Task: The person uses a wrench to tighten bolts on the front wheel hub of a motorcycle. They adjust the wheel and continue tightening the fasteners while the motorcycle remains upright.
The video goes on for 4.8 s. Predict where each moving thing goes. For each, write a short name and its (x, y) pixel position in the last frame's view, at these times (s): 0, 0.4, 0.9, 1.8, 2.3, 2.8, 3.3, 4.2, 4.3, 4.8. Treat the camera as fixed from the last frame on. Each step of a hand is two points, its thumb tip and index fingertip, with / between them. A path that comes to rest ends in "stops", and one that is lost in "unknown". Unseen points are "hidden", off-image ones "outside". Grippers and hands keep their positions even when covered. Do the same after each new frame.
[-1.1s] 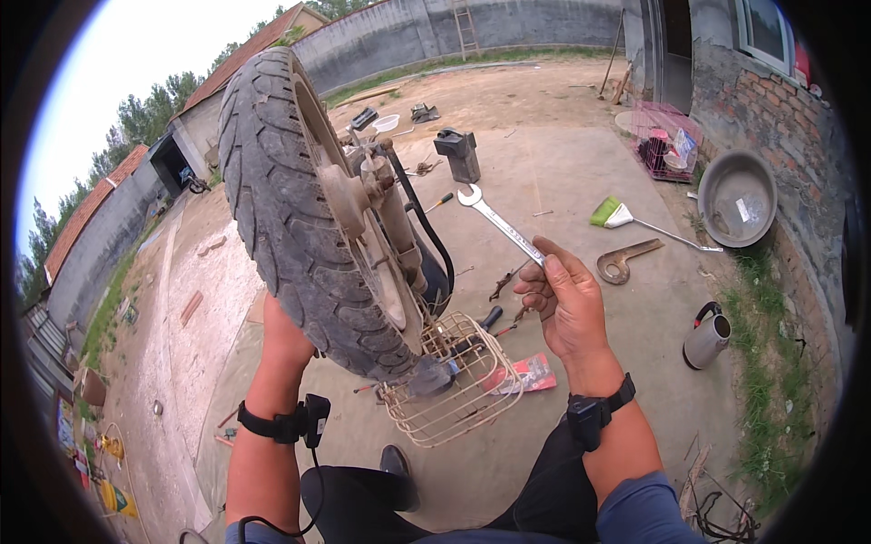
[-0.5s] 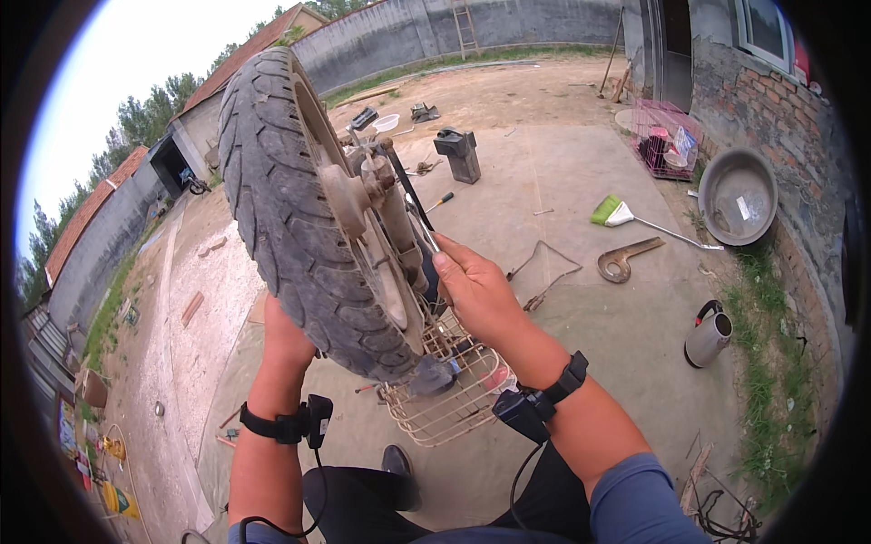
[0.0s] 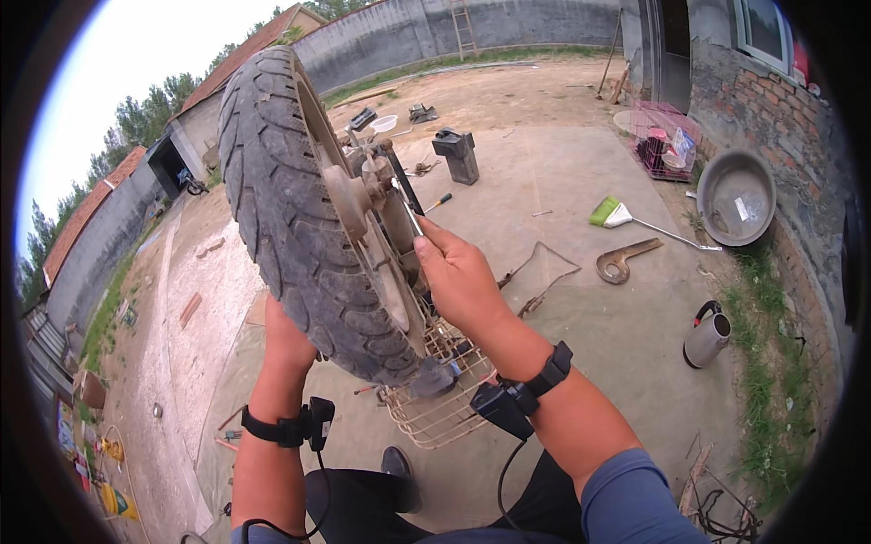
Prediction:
silver open-end wrench: (414, 222) (411, 222) (409, 224) (413, 224) (412, 223) (412, 221) (441, 216) (407, 202) (405, 197) (413, 204)
left hand: (334, 301)/(317, 260) (337, 299)/(314, 256) (335, 303)/(306, 256) (335, 306)/(304, 258) (332, 313)/(304, 264) (330, 301)/(316, 264) (327, 293)/(320, 262) (319, 282)/(318, 256) (321, 285)/(320, 256) (326, 286)/(322, 254)
right hand: (420, 242)/(415, 226) (411, 240)/(410, 222) (410, 238)/(418, 260) (413, 242)/(423, 260) (410, 243)/(420, 256) (411, 240)/(417, 250) (443, 237)/(441, 246) (415, 221)/(423, 240) (413, 221)/(424, 236) (412, 230)/(419, 241)

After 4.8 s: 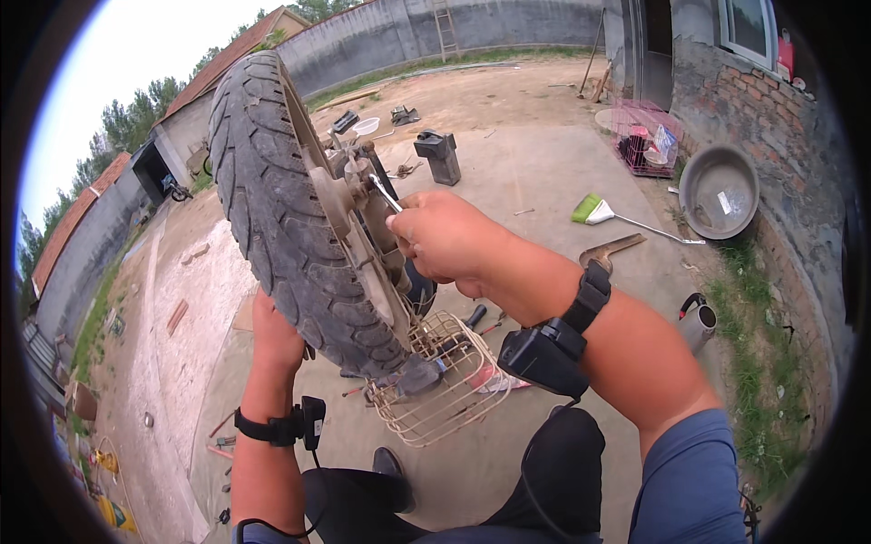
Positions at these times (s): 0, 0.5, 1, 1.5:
silver open-end wrench: (392, 203) (391, 209) (395, 230) (397, 216)
left hand: (309, 286)/(305, 254) (313, 303)/(288, 262) (310, 312)/(286, 272) (315, 301)/(290, 260)
right hand: (391, 227)/(398, 239) (390, 231)/(387, 246) (398, 252)/(397, 232) (398, 237)/(400, 223)

